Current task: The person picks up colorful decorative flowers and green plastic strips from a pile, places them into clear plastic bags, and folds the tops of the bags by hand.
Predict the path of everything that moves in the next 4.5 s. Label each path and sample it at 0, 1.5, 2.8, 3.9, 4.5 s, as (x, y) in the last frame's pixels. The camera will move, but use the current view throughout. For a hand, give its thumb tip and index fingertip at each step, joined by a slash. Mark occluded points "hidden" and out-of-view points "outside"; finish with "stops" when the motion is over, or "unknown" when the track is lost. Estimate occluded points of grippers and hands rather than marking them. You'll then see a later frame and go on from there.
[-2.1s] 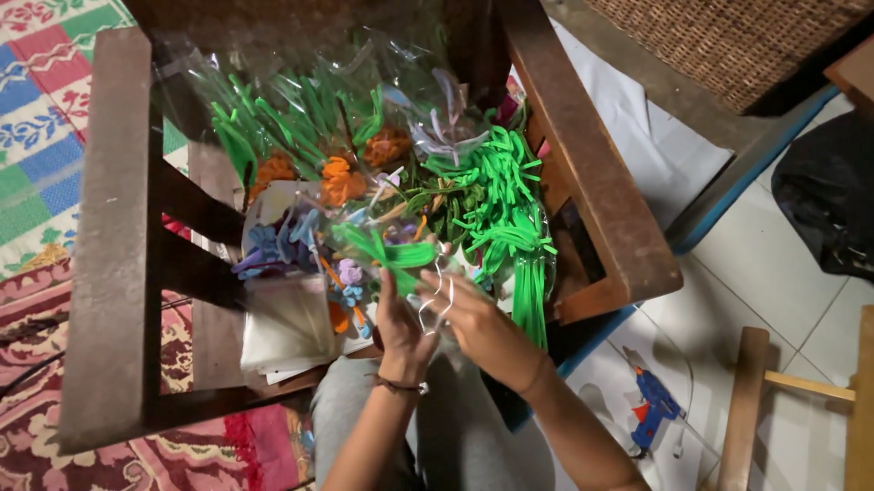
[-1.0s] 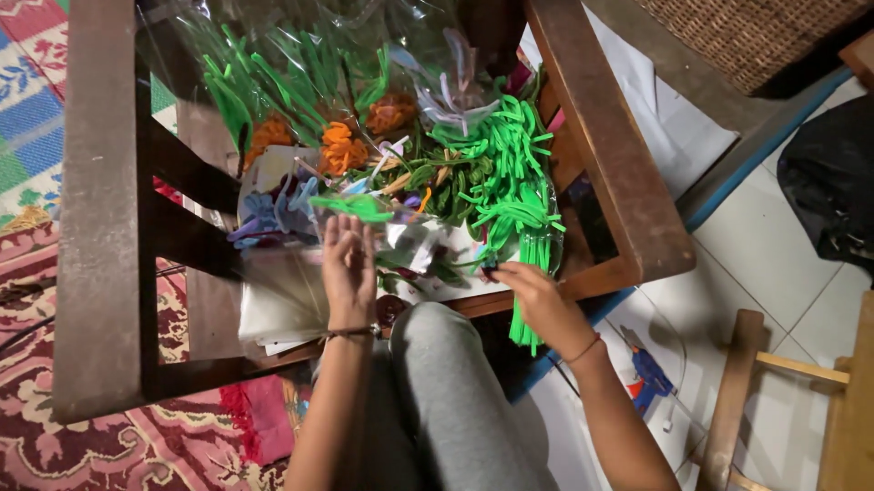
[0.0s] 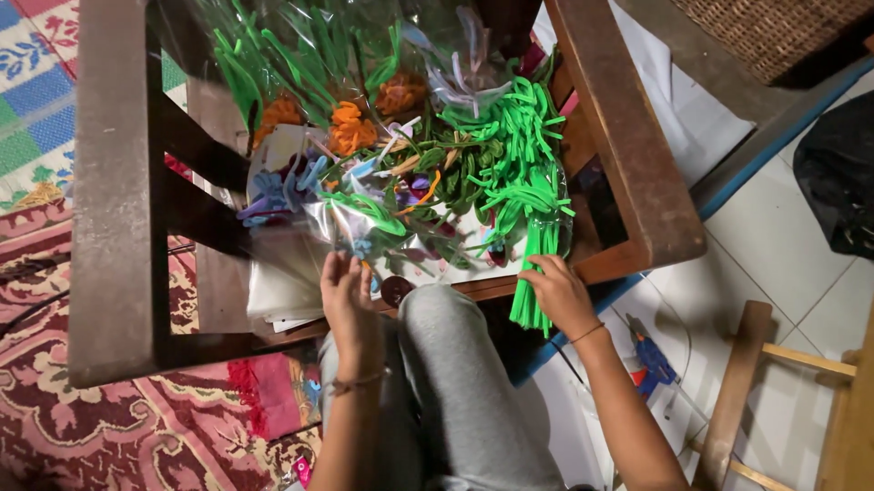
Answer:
clear plastic bag with green leaves: (362, 218) (362, 218) (362, 218) (360, 213) (378, 244)
green pipe cleaner: hidden (488, 297) (480, 280) (487, 282) (428, 259)
left hand: (359, 267)/(337, 250) (447, 245)/(453, 227) (461, 258)/(463, 243) (423, 266)/(412, 217) (437, 275)/(430, 218)
right hand: (533, 279)/(519, 277) (542, 342)/(540, 326) (512, 303)/(500, 316) (517, 307)/(514, 299) (451, 262)/(435, 263)

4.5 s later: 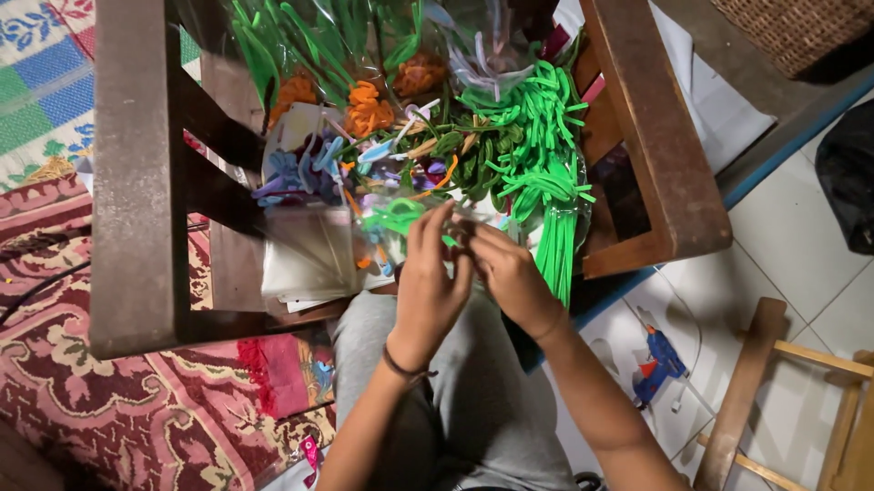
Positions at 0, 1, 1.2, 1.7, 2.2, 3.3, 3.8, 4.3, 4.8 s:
clear plastic bag with green leaves: (400, 221) (531, 201) (531, 175) (462, 90) (426, 68) (417, 70) (402, 62) (385, 85) (385, 85)
left hand: (456, 257)/(454, 198) (382, 229)/(369, 194) (404, 235)/(390, 212) (415, 265)/(404, 244) (424, 279)/(412, 258) (428, 266)/(418, 246) (430, 259)/(422, 241) (427, 263)/(420, 243) (404, 293)/(399, 276)
right hand: (471, 244)/(455, 244) (481, 216)/(524, 173) (482, 190)/(538, 147) (437, 126)/(490, 76) (402, 92)/(456, 58) (417, 48)/(444, 35) (421, 28)/(426, 33) (413, 61)/(438, 53) (321, 183)/(305, 167)

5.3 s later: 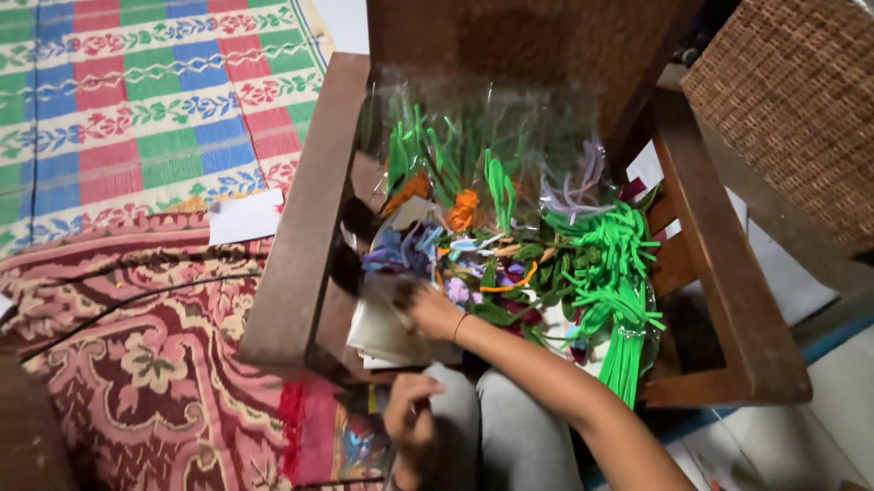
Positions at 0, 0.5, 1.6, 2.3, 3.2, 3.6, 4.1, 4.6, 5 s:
clear plastic bag: (393, 303) (398, 314) (536, 339) (482, 351) (508, 348) (502, 339) (503, 341) (530, 350) (524, 348)
left hand: (432, 405)/(440, 390) (400, 370)/(403, 349) (478, 416)/(479, 357) (443, 351)/(442, 352) (503, 365)/(498, 351) (516, 362)/(525, 342) (549, 393)/(570, 388) (554, 393)/(574, 392) (492, 391)/(524, 399)
right hand: (410, 333)/(397, 302) (425, 303)/(419, 294) (589, 334)/(596, 309) (588, 336)/(554, 311) (543, 340)/(534, 326) (564, 418)/(567, 410) (546, 397)/(539, 359) (554, 382)/(534, 346) (575, 386)/(594, 331)

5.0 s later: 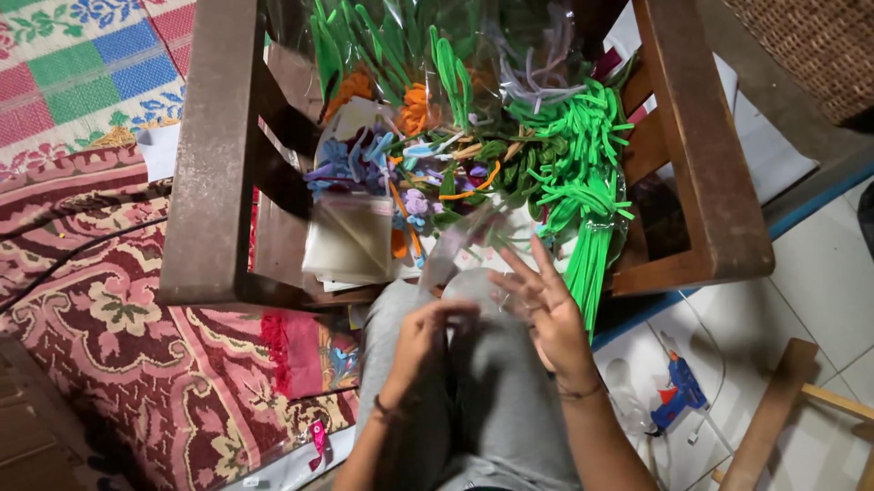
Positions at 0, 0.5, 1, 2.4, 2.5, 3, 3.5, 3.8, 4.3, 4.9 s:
clear plastic bag: (468, 259) (438, 275) (419, 270) (415, 253) (420, 253) (421, 261) (409, 257) (406, 248) (415, 240) (409, 234)
green pipe-cleaner leaf: hidden hidden hidden hidden hidden hidden hidden hidden (609, 193) (635, 176)
left hand: (437, 305)/(473, 310) (372, 237)/(374, 216) (372, 231)/(376, 235) (396, 251)/(399, 221) (385, 249)/(395, 218) (378, 248)/(409, 220) (387, 246)/(417, 222) (381, 244)/(416, 226) (380, 228)/(412, 206) (378, 222)/(406, 207)
right hand: (520, 291)/(539, 235) (501, 325)/(509, 261) (510, 358)/(466, 325) (527, 296)/(518, 287) (574, 257)/(564, 256) (609, 212)/(615, 192) (602, 221)/(610, 206) (603, 219)/(611, 203) (630, 203)/(640, 192) (663, 176)/(675, 161)

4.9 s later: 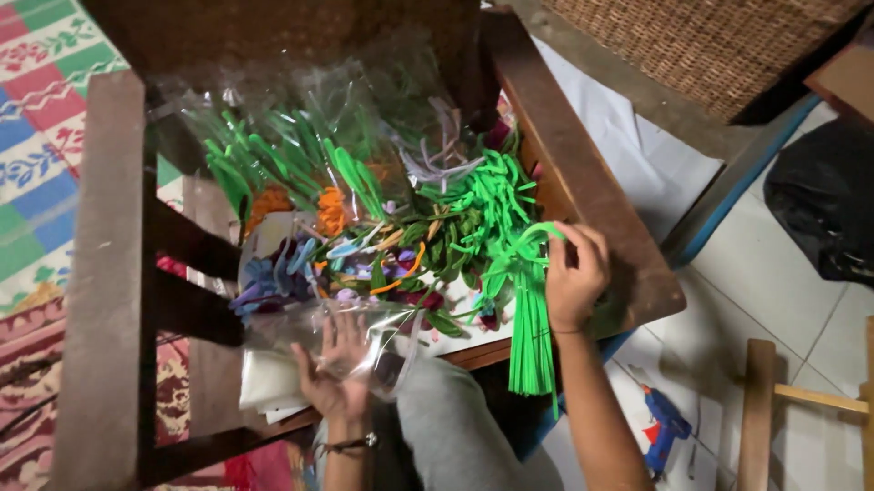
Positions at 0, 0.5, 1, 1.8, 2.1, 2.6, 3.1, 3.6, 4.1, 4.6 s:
green pipe-cleaner leaf: (526, 245) (485, 270) (377, 384) (298, 341) (299, 341) (303, 335) (309, 328) (308, 330) (300, 339) (298, 338)
green pipe-cleaner leaf: hidden hidden hidden hidden (504, 274) (490, 296) (485, 357) (403, 362) (432, 386) (371, 363)
left hand: (293, 347)/(329, 313) (285, 355)/(319, 328) (275, 365)/(317, 318) (273, 367)/(315, 325) (274, 367)/(316, 326) (282, 363)/(325, 312) (288, 354)/(325, 310) (294, 355)/(325, 316) (277, 364)/(315, 324) (278, 364)/(314, 330)
right hand: (552, 239)/(556, 226) (549, 286)/(551, 272) (421, 395)/(407, 385) (491, 298)/(500, 275) (502, 287)/(502, 279) (517, 312)/(514, 291) (535, 346)/(529, 329) (450, 362)/(435, 345) (474, 359)/(460, 338) (402, 379)/(382, 370)

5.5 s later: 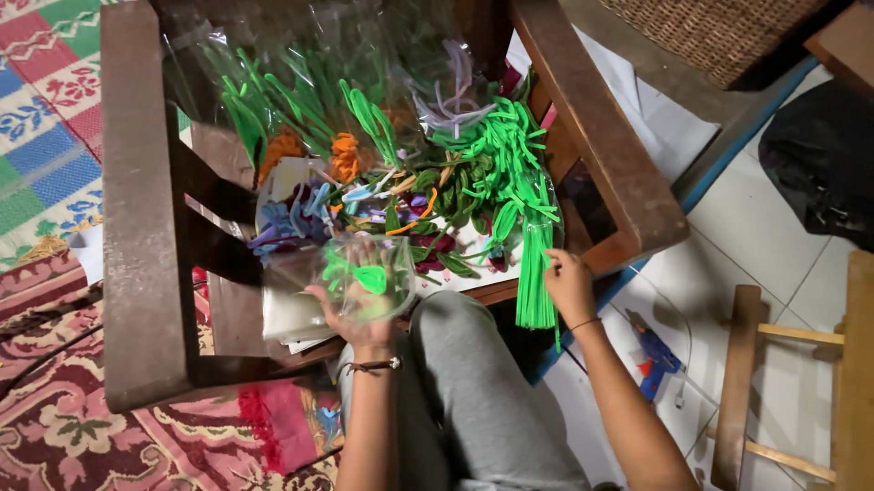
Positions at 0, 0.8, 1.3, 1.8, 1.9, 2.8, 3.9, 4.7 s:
clear plastic bag: (358, 277) (341, 270) (345, 246) stops
green pipe-cleaner leaf: (335, 269) (317, 266) (325, 248) stops
green pipe-cleaner leaf: (370, 278) (360, 270) (377, 245) (383, 240) stops
green pipe cleaner: (548, 266) (587, 290) (599, 260) (523, 249) (507, 261) (469, 300) (443, 272) (433, 265)
left hand: (304, 280)/(330, 257) (306, 272)/(319, 252) (331, 255)/(354, 255) (412, 269)/(414, 248) (414, 265)/(411, 242) (408, 258)/(410, 251) (391, 257)/(393, 249) (382, 255)/(385, 245)
right hand: (552, 271)/(547, 254) (581, 295)/(574, 277) (618, 271)/(613, 254) (564, 257)/(564, 241) (553, 255)/(551, 242) (482, 274)/(475, 260) (455, 291)/(461, 259) (465, 283)/(466, 269)

